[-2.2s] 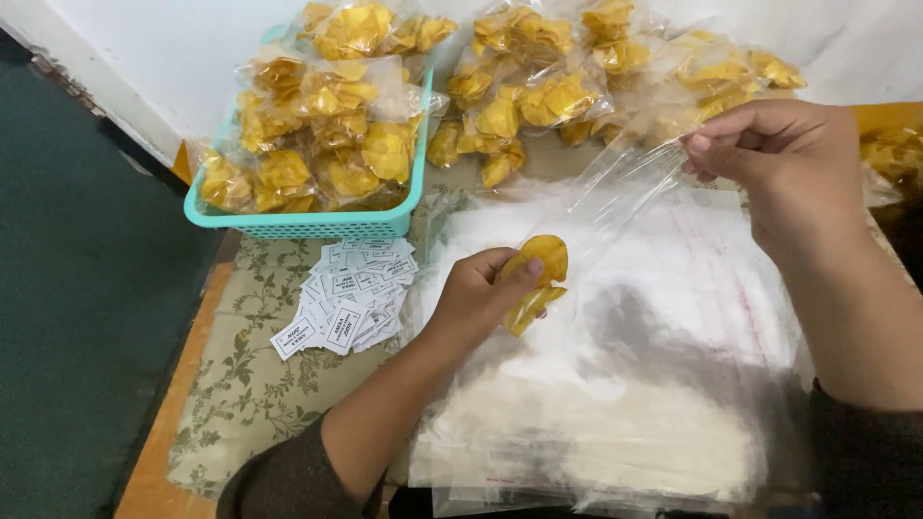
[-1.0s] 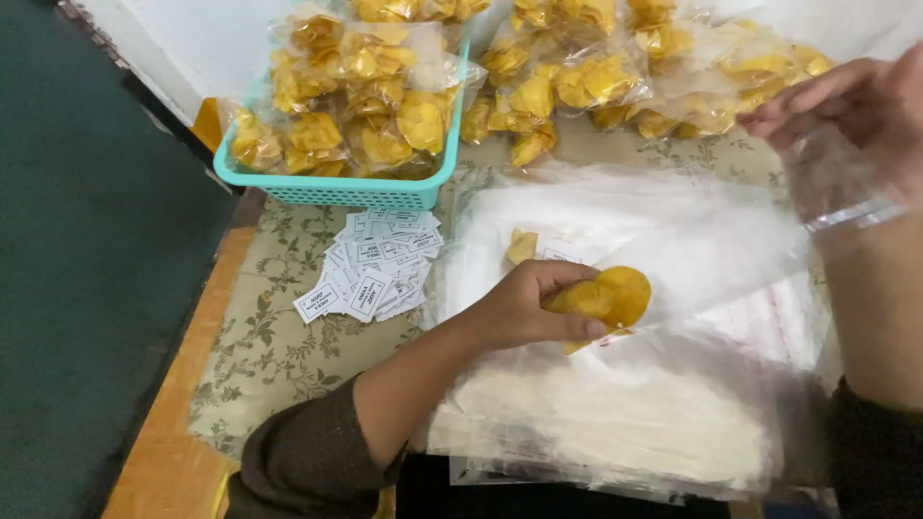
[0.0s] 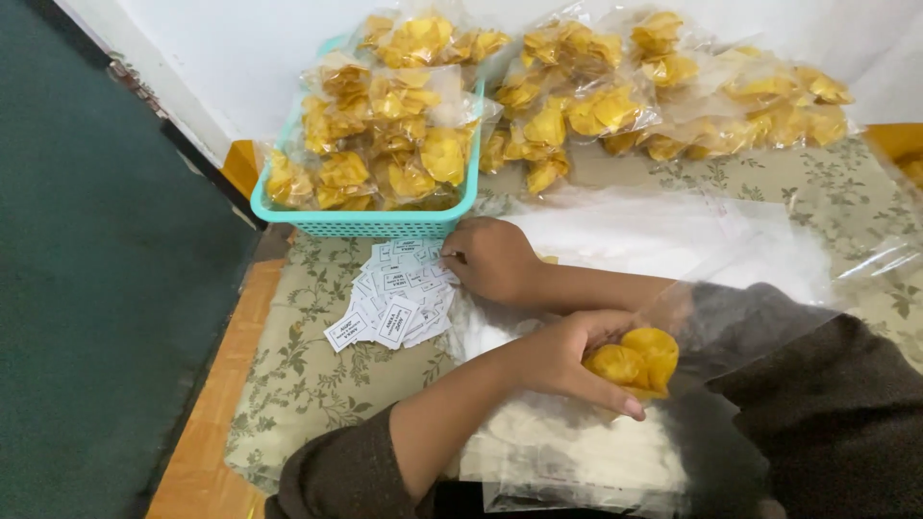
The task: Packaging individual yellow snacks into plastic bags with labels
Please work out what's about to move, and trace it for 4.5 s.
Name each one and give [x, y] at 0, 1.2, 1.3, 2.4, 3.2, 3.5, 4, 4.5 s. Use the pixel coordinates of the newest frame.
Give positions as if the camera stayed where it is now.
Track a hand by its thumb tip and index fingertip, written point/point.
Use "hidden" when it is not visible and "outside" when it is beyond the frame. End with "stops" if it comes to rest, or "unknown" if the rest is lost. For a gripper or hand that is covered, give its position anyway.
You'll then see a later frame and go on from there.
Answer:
small clear bag of yellow chips: [639, 360] [597, 305] [598, 305] [599, 291] [603, 265] [602, 269] [591, 274] [592, 279]
white printed paper label: [446, 259] [843, 139] [863, 127] [653, 270] [659, 239] [658, 254] [638, 261] [635, 271]
left hand: [626, 413]/[655, 355] [614, 339]/[617, 292] [615, 339]/[616, 295] [621, 325]/[609, 291] [596, 278]/[583, 250] [599, 280]/[587, 252] [598, 283]/[585, 258] [607, 292]/[592, 263]
right hand: [447, 263]/[445, 256] [868, 137]/[889, 129] [885, 130]/[913, 122] [676, 270]/[660, 264] [671, 245]/[651, 238] [657, 258]/[648, 251] [650, 252]/[630, 248] [644, 260]/[632, 246]

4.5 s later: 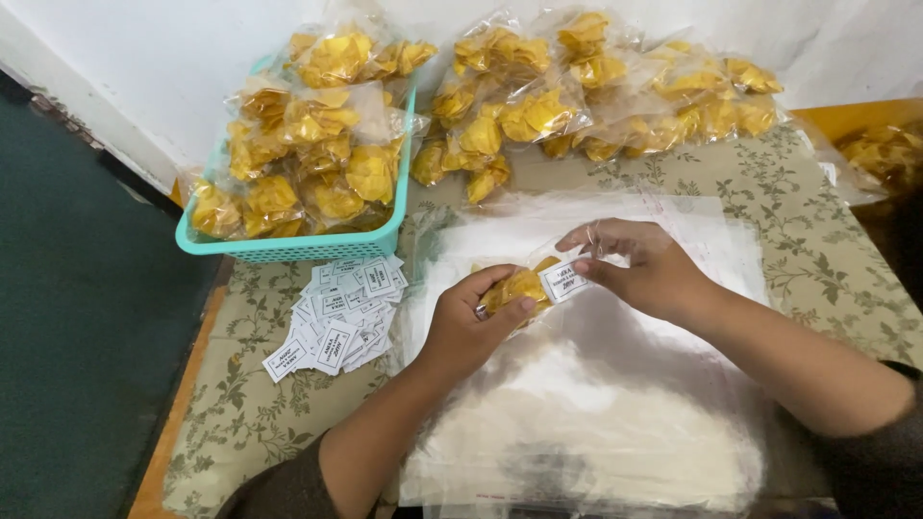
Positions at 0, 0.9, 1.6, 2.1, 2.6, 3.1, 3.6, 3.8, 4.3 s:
small clear bag of yellow chips: [522, 290] [522, 293] [524, 294] [533, 297] [529, 282] [528, 278] [533, 320] [515, 322] [537, 332]
white printed paper label: [565, 278] [555, 277] [560, 281] [569, 298] [555, 272] [537, 257] [534, 315] [515, 307] [547, 320]
left hand: [533, 303]/[522, 274] [527, 303]/[520, 273] [530, 304]/[525, 274] [531, 307]/[531, 280] [523, 294]/[525, 269] [506, 287]/[508, 256] [505, 287]/[517, 288] [496, 277]/[509, 277] [519, 302]/[515, 276]
right hand: [572, 268]/[562, 253] [564, 272]/[557, 247] [560, 275]/[556, 264] [569, 284]/[570, 278] [597, 232]/[595, 219] [637, 199]/[620, 188] [588, 251]/[582, 264] [622, 237]/[620, 222] [551, 300]/[539, 297]

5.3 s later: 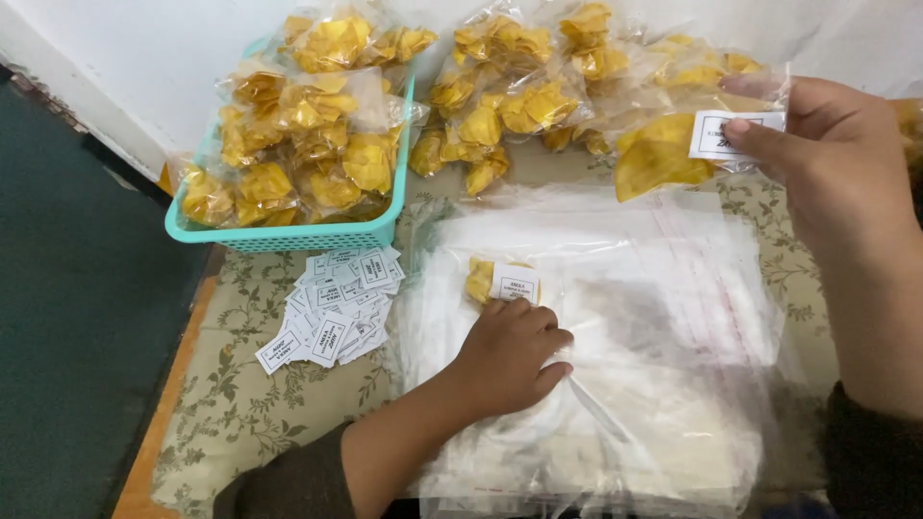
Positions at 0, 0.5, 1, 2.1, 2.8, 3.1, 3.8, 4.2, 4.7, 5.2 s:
small clear bag of yellow chips: [675, 151] [802, 211] [820, 265] [707, 263] [692, 198] [694, 202] [608, 311] [574, 354] [531, 344] [480, 331]
white printed paper label: [733, 136] [822, 176] [851, 241] [731, 227] [744, 166] [746, 171] hidden hidden hidden hidden
large clear plastic bag: [591, 320] [604, 298] [614, 290] [616, 305] [621, 302] [629, 287] [624, 293] [633, 302] [618, 311] [624, 323]
left hand: [567, 364]/[561, 345] [515, 281]/[519, 276] [506, 272]/[511, 264] [499, 273]/[502, 265] [570, 223]/[570, 233] [655, 195]/[648, 206] [708, 233]/[739, 199] [648, 315]/[652, 241] [618, 366]/[602, 273] [637, 375]/[629, 272]
right hand: [722, 131]/[725, 87] [827, 149]/[810, 132] [857, 169]/[833, 140] [733, 208]/[710, 215] [739, 160]/[732, 166] [740, 173]/[759, 169] [677, 258]/[659, 247] [616, 292]/[609, 287] [580, 304]/[575, 312] [582, 324]/[596, 337]

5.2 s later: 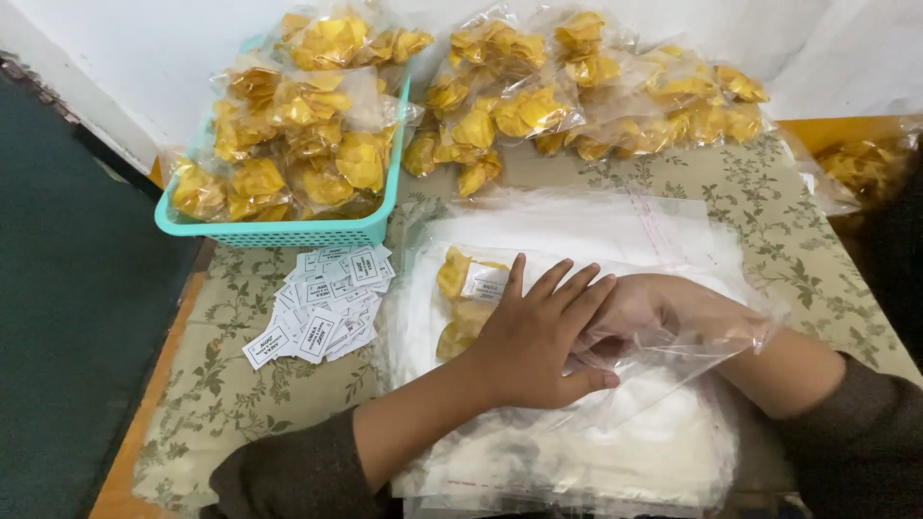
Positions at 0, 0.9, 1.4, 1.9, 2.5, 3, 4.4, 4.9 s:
small clear bag of yellow chips: [464, 334] [513, 329] [512, 330] [514, 335] [512, 338] [514, 328] [530, 314] [530, 314]
white printed paper label: hidden [535, 334] [534, 330] [533, 335] [532, 333] [536, 334] [542, 312] [542, 312]
large clear plastic bag: [606, 329] [594, 320] [588, 317] [592, 313] [593, 312] [591, 315] [589, 306] [589, 306]
small clear bag of yellow chips: [652, 134] [652, 134] [652, 134] [652, 134] [652, 134] [652, 134] [652, 136] [683, 136]
left hand: [617, 381]/[612, 279] [547, 338]/[536, 271] [547, 339]/[537, 274] [549, 343]/[537, 271] [547, 337]/[537, 278] [552, 340]/[541, 268] [561, 412]/[584, 340] [559, 349]/[557, 280]
right hand: [566, 330]/[579, 343] [606, 258]/[563, 262] [602, 263]/[564, 265] [603, 265]/[566, 268] [604, 264]/[571, 269] [608, 300]/[562, 293] [688, 129]/[697, 153] [736, 119]/[730, 123]

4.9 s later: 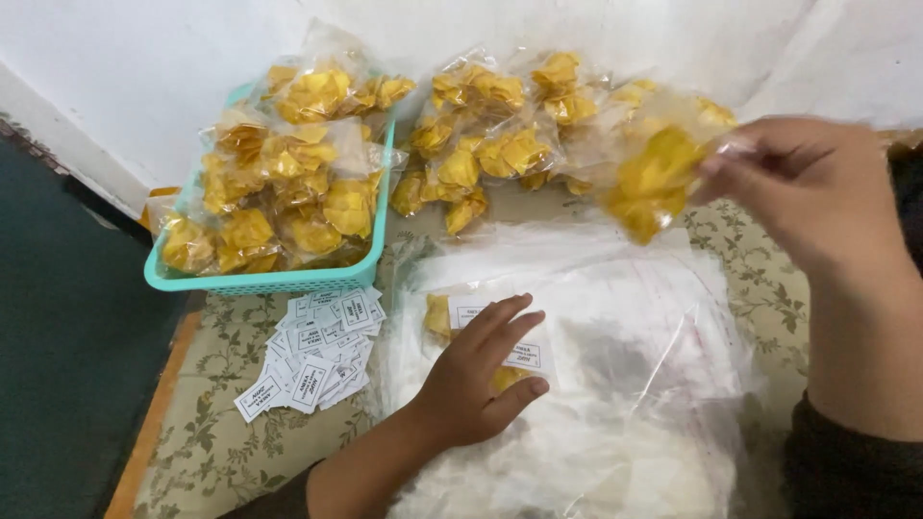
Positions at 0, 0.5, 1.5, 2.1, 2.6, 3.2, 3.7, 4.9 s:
small clear bag of yellow chips: [653, 180] [538, 344] [523, 349] [527, 344] [525, 344] [523, 341] [510, 341] [518, 401]
left hand: [547, 392]/[542, 321] [518, 361]/[525, 319] [508, 347]/[509, 326] [513, 347]/[525, 323] [513, 348]/[528, 321] [529, 360]/[535, 326] [524, 364]/[519, 324] [535, 424]/[557, 360]
right hand: [701, 164]/[695, 168] [577, 297]/[553, 317] [622, 227]/[620, 209] [627, 217]/[623, 210] [613, 247]/[624, 182] [609, 292]/[646, 239] [573, 289]/[594, 229] [377, 295]/[371, 289]

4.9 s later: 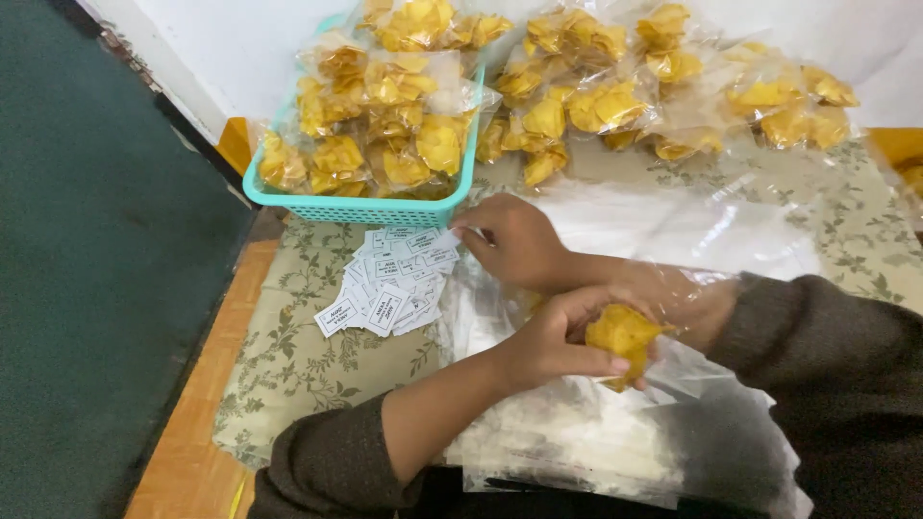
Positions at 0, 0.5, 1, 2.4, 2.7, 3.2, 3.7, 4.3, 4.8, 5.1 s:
small clear bag of yellow chips: [625, 342] [609, 327] [605, 321] [613, 311] [612, 315] [607, 320] [601, 307] [592, 310] [595, 315] [599, 318]
white printed paper label: [448, 239] [762, 131] [750, 203] [775, 211] [778, 218] [671, 298] [659, 263] [633, 274] [619, 291] [622, 289]
left hand: [625, 371]/[651, 313] [610, 340]/[629, 314] [613, 336]/[623, 311] [619, 335]/[624, 307] [620, 339]/[627, 306] [619, 338]/[624, 307] [613, 304]/[618, 295] [612, 294]/[618, 285] [611, 302]/[615, 279] [601, 287]/[614, 279]
right hand: [459, 234]/[452, 229] [791, 128]/[793, 109] [787, 181]/[772, 155] [763, 216]/[756, 208] [801, 203]/[774, 202] [722, 307]/[685, 281] [663, 283]/[665, 271] [654, 266]/[638, 257] [637, 267]/[635, 262] [717, 191]/[718, 176]

